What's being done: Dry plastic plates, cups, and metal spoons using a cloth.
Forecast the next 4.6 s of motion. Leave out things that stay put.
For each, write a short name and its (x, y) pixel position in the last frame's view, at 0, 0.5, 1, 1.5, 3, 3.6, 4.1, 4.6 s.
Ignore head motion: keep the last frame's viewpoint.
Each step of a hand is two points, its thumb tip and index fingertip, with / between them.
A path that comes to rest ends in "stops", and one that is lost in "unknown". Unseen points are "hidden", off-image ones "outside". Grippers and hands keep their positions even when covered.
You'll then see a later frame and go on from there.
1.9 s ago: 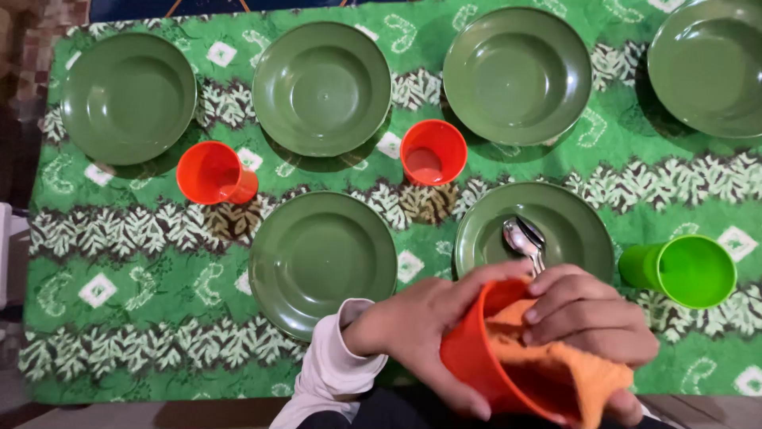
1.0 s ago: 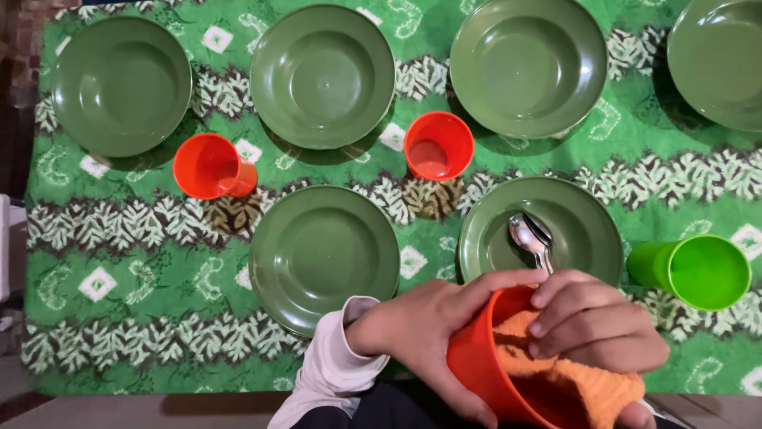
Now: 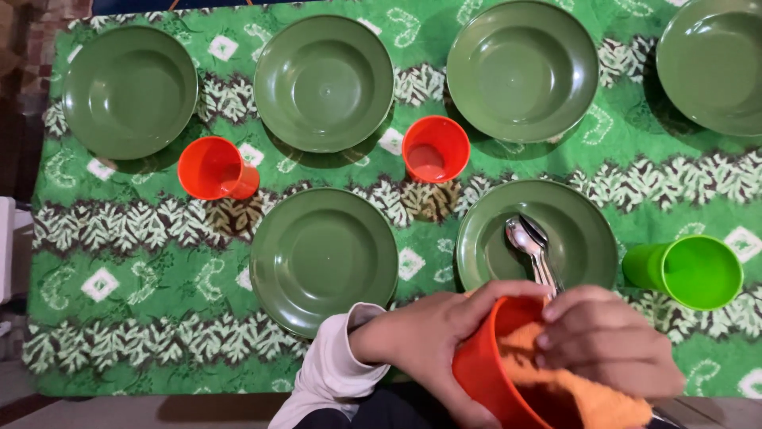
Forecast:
orange plastic cup: (510, 367) (492, 280) (504, 336) (510, 318) (512, 254) (479, 279) (493, 343) (473, 259)
orange cloth: (577, 384) (535, 315) (566, 343) (582, 338) (598, 219) (531, 259) (552, 332) (520, 277)
left hand: (489, 421)/(539, 292) (510, 342)/(495, 220) (493, 392)/(522, 250) (507, 384)/(520, 240) (500, 325)/(449, 185) (488, 316)/(475, 211) (495, 396)/(514, 287) (491, 313)/(474, 199)
right hand: (579, 386)/(571, 374) (543, 315)/(540, 309) (607, 362)/(548, 334) (633, 366)/(573, 332) (516, 274)/(493, 336) (510, 329)/(533, 285) (640, 383)/(558, 343) (550, 311)/(548, 272)

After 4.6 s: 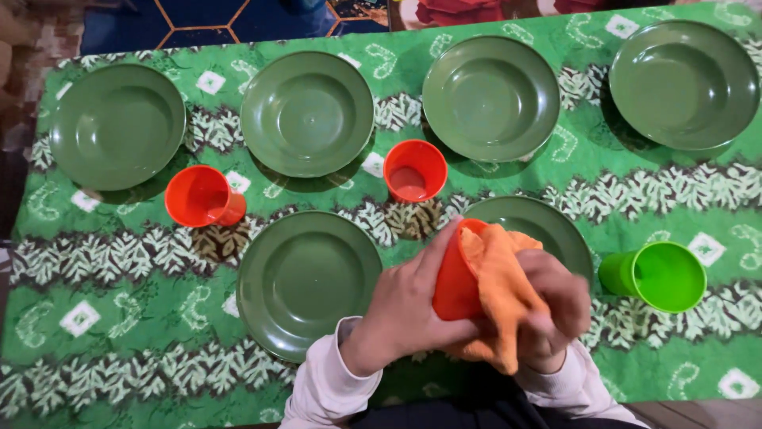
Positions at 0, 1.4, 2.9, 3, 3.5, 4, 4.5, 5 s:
orange plastic cup: (460, 274) (477, 300) (477, 334) (477, 352) (453, 326) (460, 299) (462, 302) (465, 306)
orange cloth: (504, 290) (516, 344) (529, 372) (532, 378) (498, 360) (495, 341) (497, 343) (505, 350)
left hand: (479, 327)/(458, 218) (490, 363)/(487, 246) (479, 401)/(498, 275) (466, 410)/(500, 291) (452, 399)/(481, 267) (473, 365)/(468, 240) (472, 365)/(469, 243) (479, 371)/(473, 247)
right hand: (533, 322)/(530, 285) (554, 361)/(527, 331) (582, 420)/(543, 373) (573, 420)/(539, 380) (531, 406)/(503, 352) (514, 365)/(504, 330) (516, 368)/(503, 331) (528, 373)/(511, 338)

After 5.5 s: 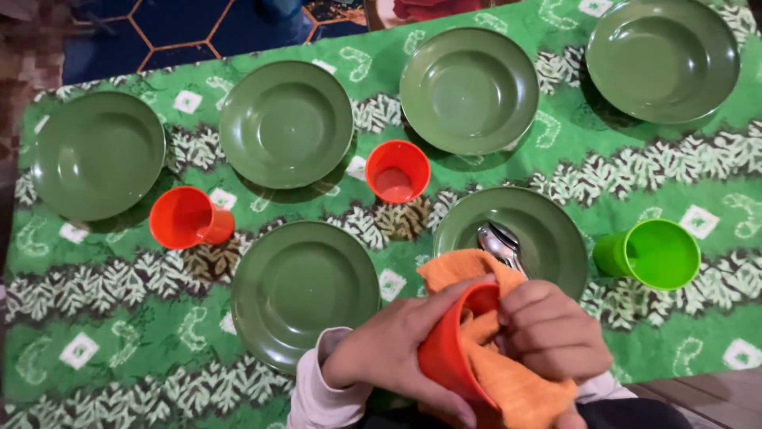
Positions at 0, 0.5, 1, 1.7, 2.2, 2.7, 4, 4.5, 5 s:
orange plastic cup: (456, 347) (460, 300) (471, 369) (456, 286) (454, 313) (451, 323) (469, 364) (447, 286) (458, 367)
orange cloth: (510, 369) (500, 340) (525, 378) (497, 322) (542, 281) (472, 269) (499, 307) (474, 259) (490, 299)
left hand: (466, 420)/(484, 281) (488, 364)/(453, 245) outside/(504, 291) (471, 342)/(439, 234) (459, 373)/(448, 248) (467, 372)/(454, 258) (465, 407)/(491, 293) (473, 334)/(447, 230) (453, 406)/(495, 309)
right hand: (575, 428)/(523, 371) (521, 355)/(507, 327) (562, 401)/(548, 387) (522, 385)/(497, 312) (578, 313)/(576, 254) (547, 396)/(490, 321) (571, 408)/(533, 372) (492, 301)/(483, 303) (532, 397)/(526, 378)

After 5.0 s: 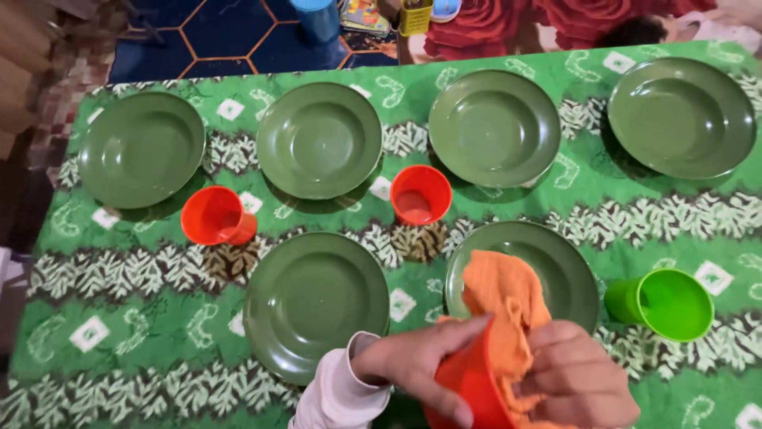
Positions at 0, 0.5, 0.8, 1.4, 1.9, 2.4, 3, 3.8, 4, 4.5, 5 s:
orange plastic cup: (470, 380) (471, 366) (471, 296) (474, 376) (475, 307) (489, 382) (479, 347) (489, 367) (485, 349) (481, 327) (483, 343)
orange cloth: (508, 316) (507, 324) (513, 278) (507, 315) (514, 280) (514, 324) (510, 303) (514, 316) (513, 302) (517, 292) (504, 291)
left hand: (464, 418)/(510, 327) (461, 416)/(491, 314) (486, 355)/(471, 242) outside/(499, 311) (496, 364)/(475, 245) outside/(514, 323) (486, 410)/(494, 291) outside/(508, 299) (493, 413)/(504, 291) (501, 393)/(491, 265) (491, 402)/(500, 289)
right hand: (546, 417)/(538, 398) (554, 409)/(526, 376) (508, 336)/(501, 319) (561, 417)/(534, 392) (517, 350)/(507, 331) (580, 420)/(552, 403) (560, 403)/(518, 366) outside/(542, 388) (590, 399)/(531, 366) (560, 382)/(521, 348) (576, 389)/(522, 356)

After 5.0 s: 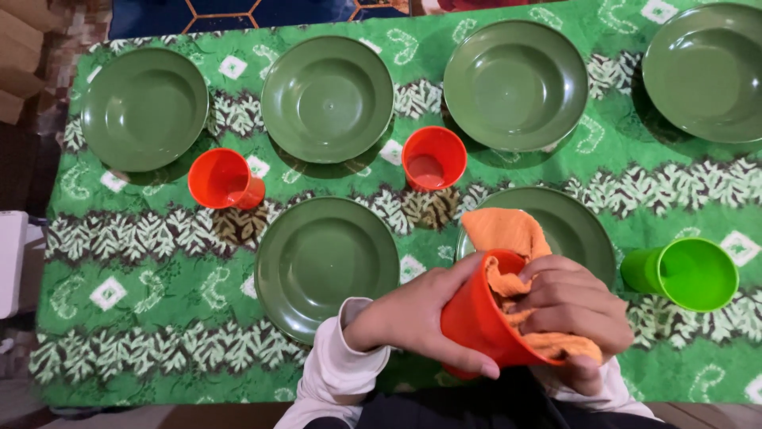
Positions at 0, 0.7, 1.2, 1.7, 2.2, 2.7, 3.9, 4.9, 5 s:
orange plastic cup: (486, 315) (491, 356) (476, 280) (482, 279) (492, 363) (480, 276) (506, 316) (501, 278) (502, 291)
orange cloth: (511, 262) (520, 291) (513, 258) (518, 262) (523, 299) (513, 257) (557, 283) (546, 254) (554, 266)
left hand: (491, 372)/(506, 261) (475, 404)/(523, 301) (495, 339)/(480, 223) (499, 333)/(476, 219) (479, 419)/(523, 301) (497, 330)/(475, 216) (512, 379)/(507, 253) (506, 335)/(484, 228) (511, 350)/(493, 234)
right hand: (580, 362)/(525, 329) (621, 423)/(547, 371) (514, 303)/(503, 296) (515, 303)/(509, 295) (580, 405)/(549, 384) (518, 295)/(508, 291) (582, 385)/(556, 341) (560, 302)/(534, 288) (572, 331)/(541, 299)

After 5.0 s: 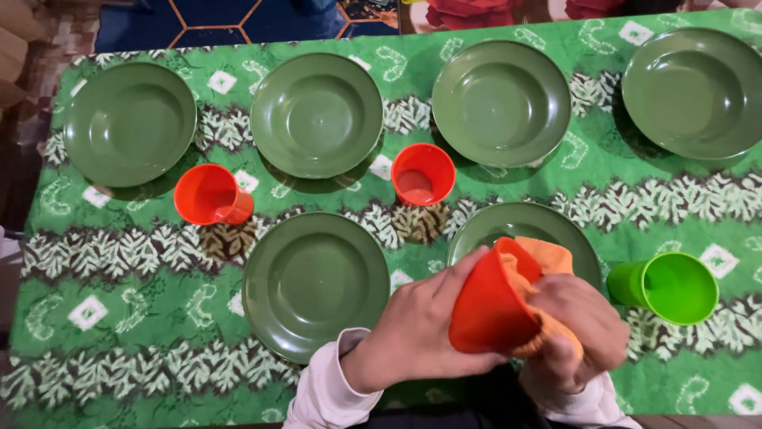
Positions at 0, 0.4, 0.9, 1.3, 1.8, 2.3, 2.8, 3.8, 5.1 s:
orange plastic cup: (492, 300) (498, 374) (476, 266) (484, 292) (497, 356) (484, 283) (497, 353) (499, 350) (500, 279)
orange cloth: (542, 274) (521, 289) (521, 257) (532, 284) (524, 276) (530, 255) (529, 269) (530, 271) (548, 264)
left hand: (502, 358)/(482, 244) outside/(524, 326) (475, 325)/(466, 224) (490, 346)/(469, 245) (474, 419)/(519, 306) (497, 340)/(465, 230) (471, 386)/(508, 299) (476, 403)/(511, 301) (510, 337)/(479, 236)
right hand: (561, 337)/(530, 307) (601, 422)/(559, 392) (519, 271)/(504, 282) (530, 284)/(523, 312) (628, 424)/(552, 374) (537, 298)/(520, 295) (589, 407)/(553, 377) (612, 418)/(551, 361) (557, 285)/(535, 281)

